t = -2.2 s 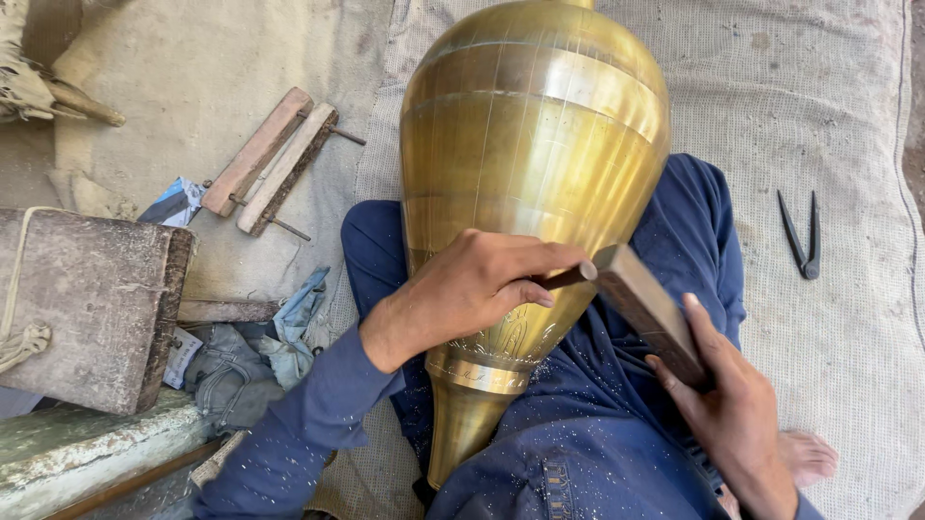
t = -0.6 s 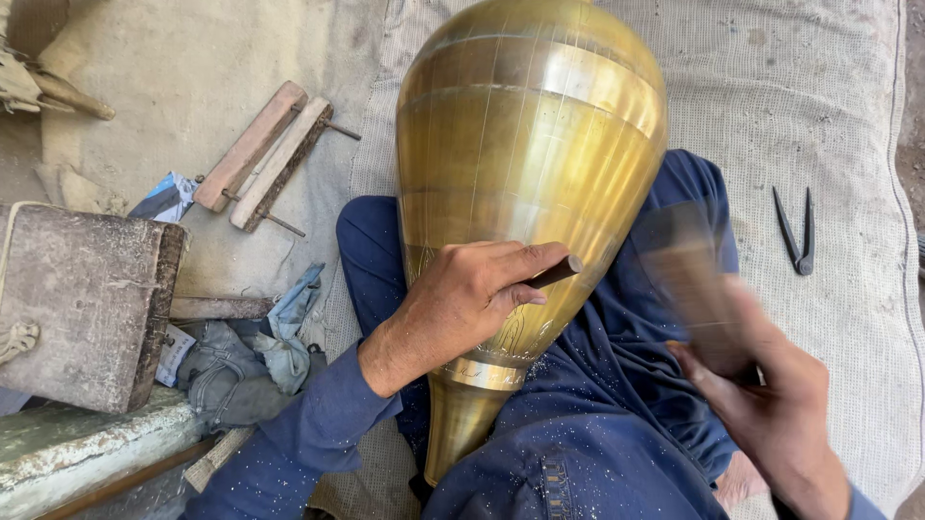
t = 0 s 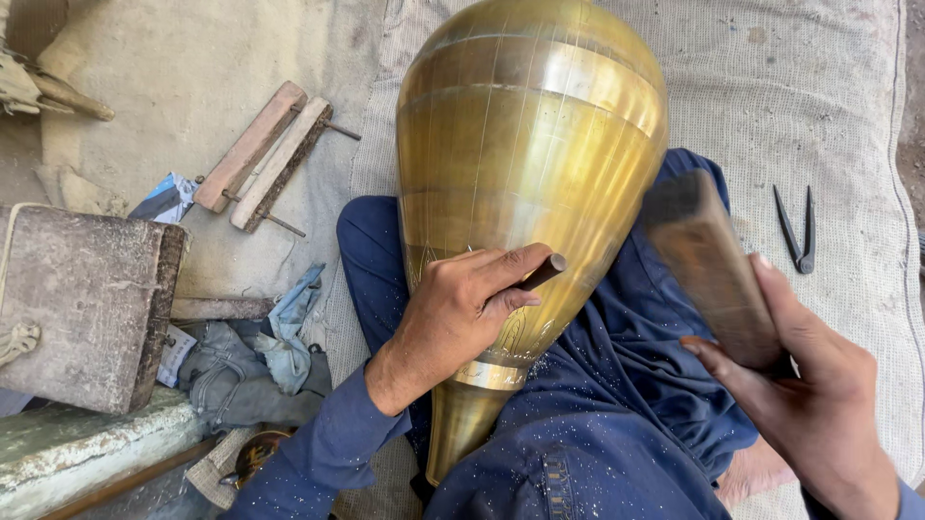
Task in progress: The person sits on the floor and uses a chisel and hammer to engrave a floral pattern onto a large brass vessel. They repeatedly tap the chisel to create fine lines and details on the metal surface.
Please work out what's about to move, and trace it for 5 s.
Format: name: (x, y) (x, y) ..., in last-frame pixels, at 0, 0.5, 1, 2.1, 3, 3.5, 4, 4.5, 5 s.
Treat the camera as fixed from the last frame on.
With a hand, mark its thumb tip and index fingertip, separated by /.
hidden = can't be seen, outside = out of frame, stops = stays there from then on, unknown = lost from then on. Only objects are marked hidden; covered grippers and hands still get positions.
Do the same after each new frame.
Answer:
small metal chisel: (535, 276) (479, 280) (478, 295) (575, 288) (561, 289) (531, 267) (473, 276) (474, 257) (488, 253)
flat wooden mallet: (720, 282) (626, 277) (614, 282) (678, 335) (764, 334) (668, 296) (610, 258) (617, 210) (613, 237)
left hand: (538, 305)/(546, 248) (510, 292)/(471, 258) (517, 284)/(500, 255) (564, 316)/(597, 270) (543, 299)/(592, 274) (533, 286)/(550, 235) (509, 275)/(490, 246) (500, 266)/(465, 224) (510, 260)/(471, 204)
right hand: (705, 349)/(760, 242) (687, 353)/(664, 255) (704, 334)/(642, 256) (686, 408)/(719, 329) (690, 353)/(730, 329) (693, 353)/(703, 274) (679, 320)/(637, 217) (682, 276)/(654, 194) (686, 289)/(638, 201)

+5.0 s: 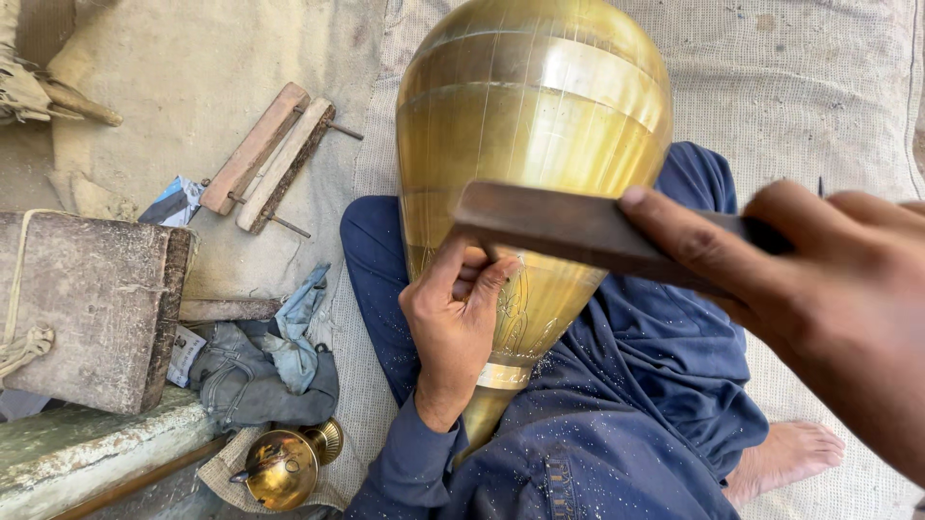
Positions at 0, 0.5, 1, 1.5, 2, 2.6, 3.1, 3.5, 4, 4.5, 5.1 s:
small metal chisel: (488, 253) (512, 247) (525, 244) (529, 251) (531, 259) (512, 234) (581, 269) (574, 259) (550, 247) (482, 252) (501, 262)
flat wooden mallet: (614, 235) (654, 237) (672, 254) (676, 276) (716, 274) (661, 297) (739, 319) (775, 278) (681, 270) (661, 259) (620, 253)
left hand: (511, 260)/(470, 204) (532, 265)/(510, 201) (537, 276)/(526, 211) (540, 278)/(535, 215) (543, 287)/(543, 223) (524, 263)/(522, 204) (561, 293)/(605, 252) (564, 283)/(600, 233) (551, 274)/(567, 210) (509, 263)/(478, 226) (524, 266)/(492, 217)
right hand: (691, 288)/(640, 198) (713, 303)/(704, 201) (711, 334)/(716, 225) (716, 341)/(724, 242) (730, 343)/(763, 229) (668, 355)/(696, 263) (696, 358)/(772, 298) (704, 329)/(744, 288) (699, 342)/(711, 251) (681, 310)/(683, 225) (704, 303)/(644, 216)

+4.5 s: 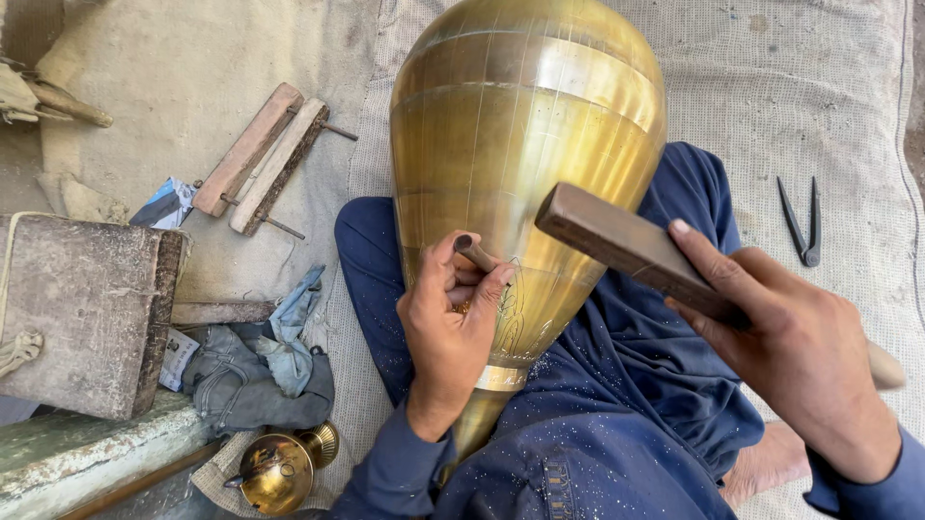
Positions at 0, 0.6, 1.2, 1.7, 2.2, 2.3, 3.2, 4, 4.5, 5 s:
small metal chisel: (478, 257) (497, 267) (538, 253) (566, 267) (552, 264) (557, 262) (514, 251) (479, 242) (506, 237) (540, 244)
flat wooden mallet: (658, 263) (617, 258) (672, 286) (713, 304) (698, 309) (737, 307) (642, 261) (600, 191) (625, 233) (692, 270)
left hand: (505, 268)/(474, 231) (521, 271)/(488, 222) (545, 279)/(542, 220) (558, 291)/(583, 241) (538, 282)/(580, 237) (544, 287)/(584, 240) (521, 270)/(512, 217) (508, 256)/(468, 211) (525, 258)/(500, 197) (546, 269)/(553, 209)
right hand: (677, 314)/(679, 229) (701, 308)/(640, 222) (724, 364)/(718, 266) (714, 371)/(747, 289) (686, 360)/(737, 291) (689, 348)/(761, 283) (702, 324)/(690, 230) (682, 277)/(678, 154) (704, 303)/(677, 210) (728, 346)/(732, 240)

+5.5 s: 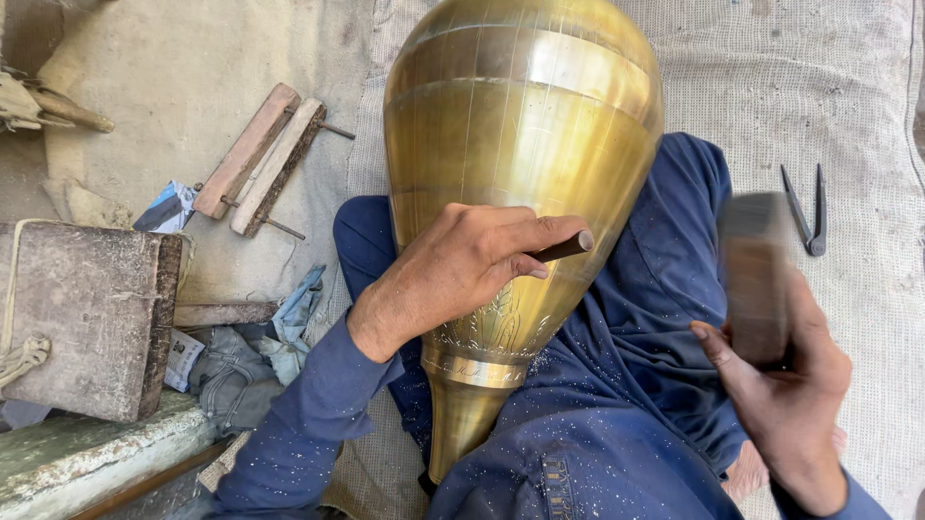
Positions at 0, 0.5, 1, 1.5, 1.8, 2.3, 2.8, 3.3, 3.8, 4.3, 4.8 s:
small metal chisel: (558, 250) (558, 245) (520, 232) (410, 286) (470, 298) (495, 292) (497, 292) (485, 303) (450, 328) hidden hidden
flat wooden mallet: (757, 289) (707, 269) (677, 237) (661, 315) (634, 317) (682, 281) (640, 291) (637, 304) (592, 309) (598, 370) (568, 370)
left hand: (544, 269)/(588, 221) (547, 268)/(582, 221) (528, 262)/(522, 200) (437, 294)/(408, 258) (494, 314)/(480, 273) (507, 311)/(505, 261) (509, 306)/(493, 261) (506, 308)/(487, 278) (485, 320)/(471, 306) (477, 335)/(458, 334) (477, 336)/(460, 335)
right hand: (707, 327)/(784, 248) (696, 330)/(732, 249) (717, 315)/(719, 199) (631, 370)/(679, 278) (662, 388)/(683, 295) (698, 360)/(702, 246) (717, 364)/(686, 254) (694, 374)/(668, 259) (699, 383)/(628, 289) (696, 394)/(566, 350) (676, 392)/(574, 339)

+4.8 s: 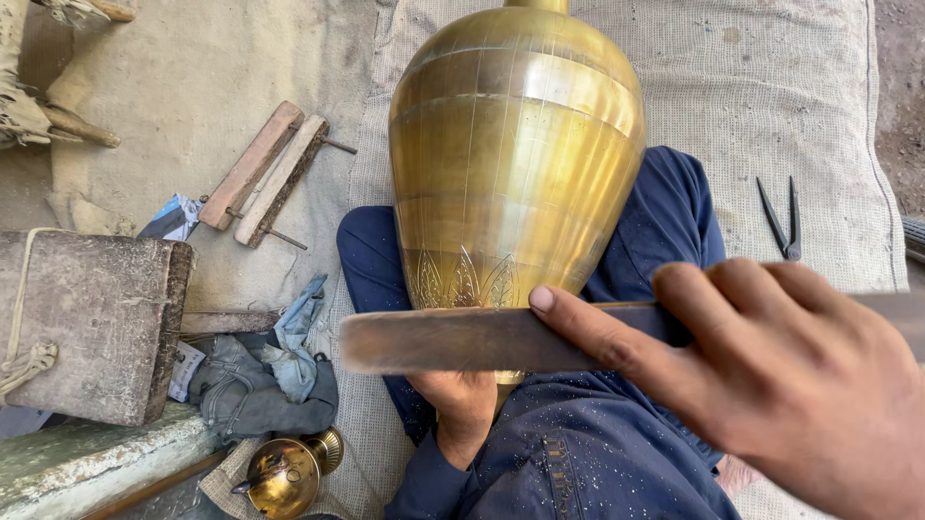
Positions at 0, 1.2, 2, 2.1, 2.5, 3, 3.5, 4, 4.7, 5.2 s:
small metal chisel: hidden (536, 297) (509, 287) (509, 280) (506, 280) (503, 281) (516, 282) (525, 291) (544, 330) (541, 319)
flat wooden mallet: (571, 337) (684, 317) (650, 300) (656, 265) (626, 298) (628, 288) (644, 297) (672, 319) (679, 379) (653, 360)
left hand: (485, 322)/(469, 322) (534, 312)/(552, 270) (521, 302)/(517, 250) (520, 297)/(513, 251) (513, 295)/(501, 259) (510, 301)/(509, 251) (519, 307)/(528, 250) (524, 317)/(545, 260) (519, 332)/(566, 315) (519, 321)/(570, 303)
right hand: (663, 352)/(576, 308) (688, 383)/(714, 297) (699, 357)/(694, 263) (682, 332)/(683, 232) (687, 355)/(654, 251) (660, 343)/(665, 259) (673, 364)/(686, 271) (662, 386)/(699, 294) (661, 413)/(694, 356) (666, 402)/(715, 355)

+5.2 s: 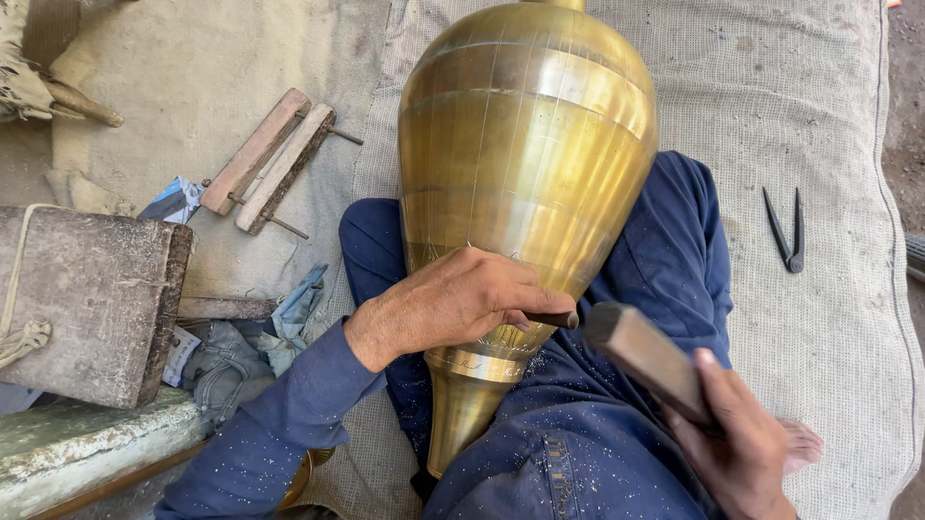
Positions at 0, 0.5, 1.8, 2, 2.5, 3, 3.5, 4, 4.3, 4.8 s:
small metal chisel: (548, 318) (539, 303) (495, 284) (507, 282) (527, 290) (523, 290) (522, 307) (507, 297) (499, 301) (486, 308)
flat wooden mallet: (656, 365) (694, 331) (654, 287) (672, 284) (640, 307) (655, 319) (673, 325) (641, 311) (628, 319) (612, 306)
left hand: (525, 320)/(579, 303) (523, 309)/(561, 280) (507, 301)/(501, 258) (517, 302)/(515, 254) (524, 309)/(542, 258) (522, 308)/(538, 268) (503, 316)/(540, 283) (510, 316)/(515, 267) (502, 311)/(497, 272) (501, 315)/(493, 279)
right hand: (667, 408)/(720, 363) (666, 386)/(710, 308) (682, 332)/(664, 246) (676, 355)/(694, 250) (672, 367)/(687, 276) (670, 378)/(685, 299) (662, 379)/(692, 297) (685, 367)/(667, 278) (679, 377)/(653, 281) (677, 382)/(641, 287)

